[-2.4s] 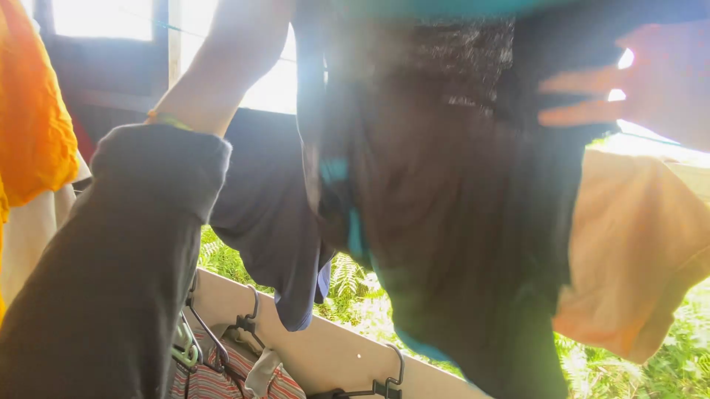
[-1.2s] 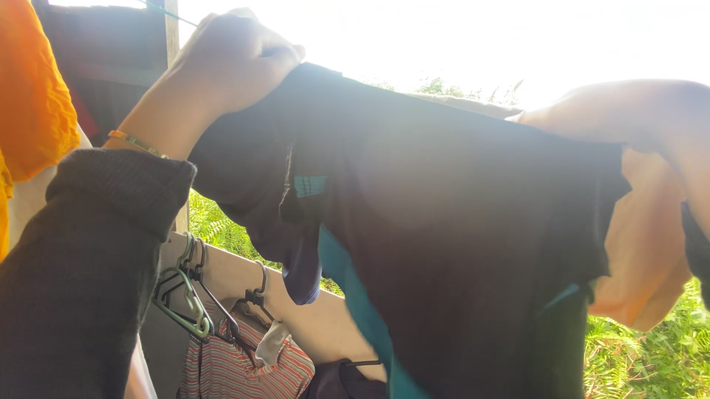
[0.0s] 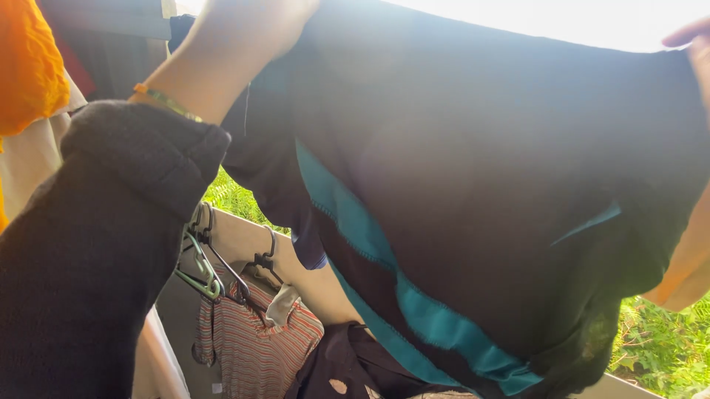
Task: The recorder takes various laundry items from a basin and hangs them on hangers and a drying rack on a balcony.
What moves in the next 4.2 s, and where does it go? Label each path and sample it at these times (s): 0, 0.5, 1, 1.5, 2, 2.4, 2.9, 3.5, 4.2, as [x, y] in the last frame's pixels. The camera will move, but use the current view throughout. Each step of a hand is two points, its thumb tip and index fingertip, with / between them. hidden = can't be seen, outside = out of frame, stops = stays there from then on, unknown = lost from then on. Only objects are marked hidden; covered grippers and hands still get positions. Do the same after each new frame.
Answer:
black and teal garment: [477, 199] [477, 194] [452, 195] [445, 240] [445, 240] hidden hidden hidden hidden
left hand: [292, 8]/[278, 18] [288, 37]/[266, 36] [286, 103]/[259, 82] [282, 201]/[284, 207] outside outside outside outside outside

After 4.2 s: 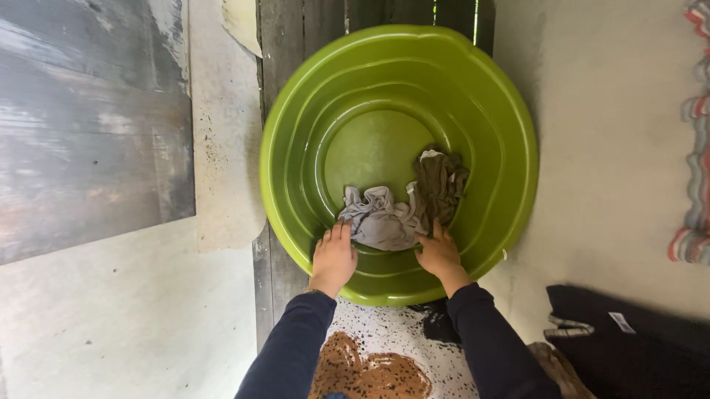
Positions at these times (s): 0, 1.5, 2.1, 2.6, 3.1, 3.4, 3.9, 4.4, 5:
olive top with white lace trim: [439, 188] [412, 314] outside outside hidden hidden outside hidden hidden
left hand: [349, 248]/[348, 220] [463, 328]/[460, 272] unknown

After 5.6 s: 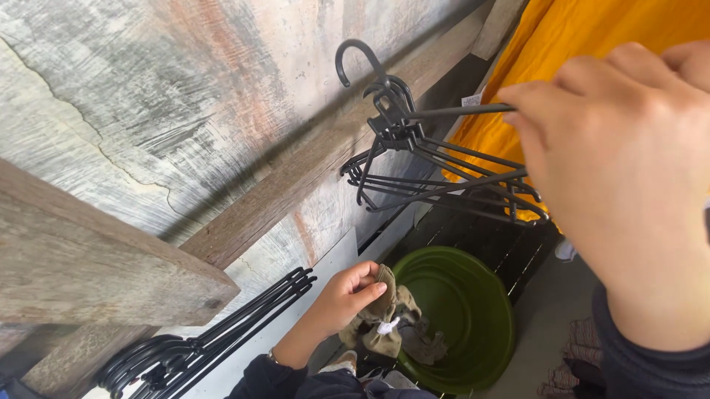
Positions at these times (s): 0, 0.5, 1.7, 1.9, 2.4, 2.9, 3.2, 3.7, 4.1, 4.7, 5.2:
olive top with white lace trim: [380, 319] [390, 305] [454, 319] [451, 326] [470, 322] [442, 327] [423, 335] [442, 317] [479, 338] [489, 351] [489, 346]
black plastic hanger: [427, 139] [524, 262] [615, 379] [625, 381] [634, 366] outside outside [597, 353] [528, 298] [539, 303] [550, 308]
left hand: [384, 287]/[387, 286] [403, 286]/[405, 279] [457, 274]/[465, 269] [466, 281]/[474, 278] [467, 272]/[474, 269] [485, 298]/[495, 294] [457, 280]/[465, 280] [427, 256]/[434, 256] [397, 228]/[405, 228] [410, 228]/[417, 222] [419, 233]/[427, 229]
right hand: [523, 108]/[523, 112] [653, 319]/[657, 300] outside outside outside [474, 330]/[465, 319] [461, 331]/[450, 323] [509, 355]/[500, 350] outside outside outside

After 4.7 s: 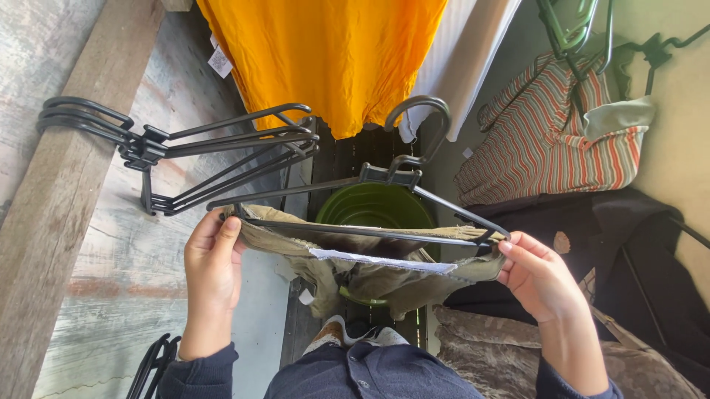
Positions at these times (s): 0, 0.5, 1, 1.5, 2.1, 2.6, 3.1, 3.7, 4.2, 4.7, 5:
olive top with white lace trim: [372, 266] [370, 261] [373, 259] [378, 258] [409, 259] [550, 381] outside outside outside hidden hidden
black plastic hanger: [383, 199] [392, 197] [389, 192] [395, 196] [476, 218] outside outside outside hidden hidden hidden
left hand: [233, 219]/[239, 209] [245, 218]/[251, 209] [247, 220]/[253, 211] [250, 216]/[258, 208] [311, 180]/[321, 176] [462, 239]/[478, 218] outside outside unknown
right hand: [508, 244]/[511, 246] [485, 242]/[480, 241] [503, 233]/[501, 235] [512, 231]/[503, 228] [574, 291]/[570, 284] outside outside unknown

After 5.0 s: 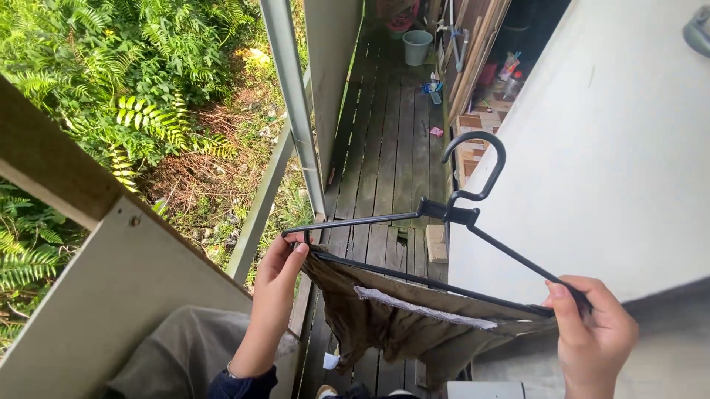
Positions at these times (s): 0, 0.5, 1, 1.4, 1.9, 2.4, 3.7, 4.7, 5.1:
olive top with white lace trim: [416, 324] [367, 208] [350, 122] [330, 78] [281, 54] [258, 28] [247, 39] [241, 70] [251, 122]
black plastic hanger: [440, 238] [395, 167] [337, 92] [261, 42] outside outside outside hidden hidden
left hand: [303, 248]/[307, 238] [285, 188]/[289, 184] [254, 154]/[251, 152] [203, 139]/[194, 136] [79, 64]/[36, 52] outside [142, 115]/[124, 114] [217, 206]/[212, 207] [309, 272]/[302, 269]
right hand: [556, 285]/[555, 284] [474, 185]/[472, 184] [411, 73]/[410, 74] [340, 1]/[340, 3] outside outside [281, 55]/[282, 12] [338, 166]/[340, 162] [337, 239]/[326, 231]

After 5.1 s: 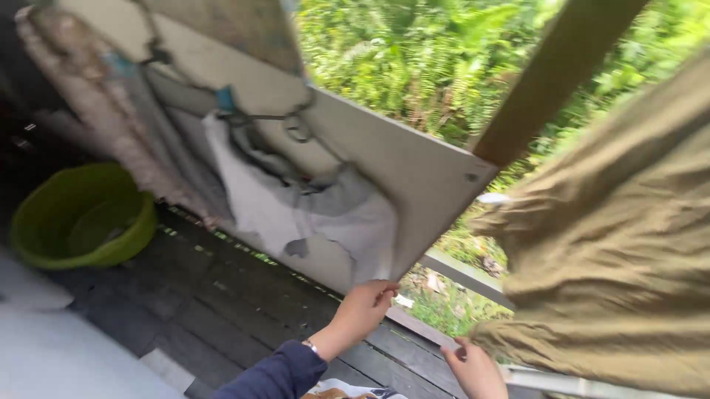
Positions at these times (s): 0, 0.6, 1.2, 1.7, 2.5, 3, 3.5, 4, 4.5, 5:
small light grey garment: hidden [121, 236] [121, 236] [121, 236] [121, 236] [121, 236] [121, 236] [128, 237] [111, 230] [54, 208]
left hand: [393, 293]/[400, 288] [119, 291]/[123, 277] [9, 342]/[10, 330] outside outside [8, 241]/outside [76, 243]/[66, 240] [110, 250]/[113, 250] [107, 240]/[105, 246] [68, 233]/[69, 235]
right hand: [443, 353]/[459, 343] [245, 263]/[252, 249] [150, 242]/[157, 232] [84, 205]/[90, 195] [52, 184]/[62, 177] [45, 189]/[56, 185] [107, 219]/[109, 215] [147, 224]/[143, 218] [117, 214]/[121, 214] [34, 184]/[38, 190]

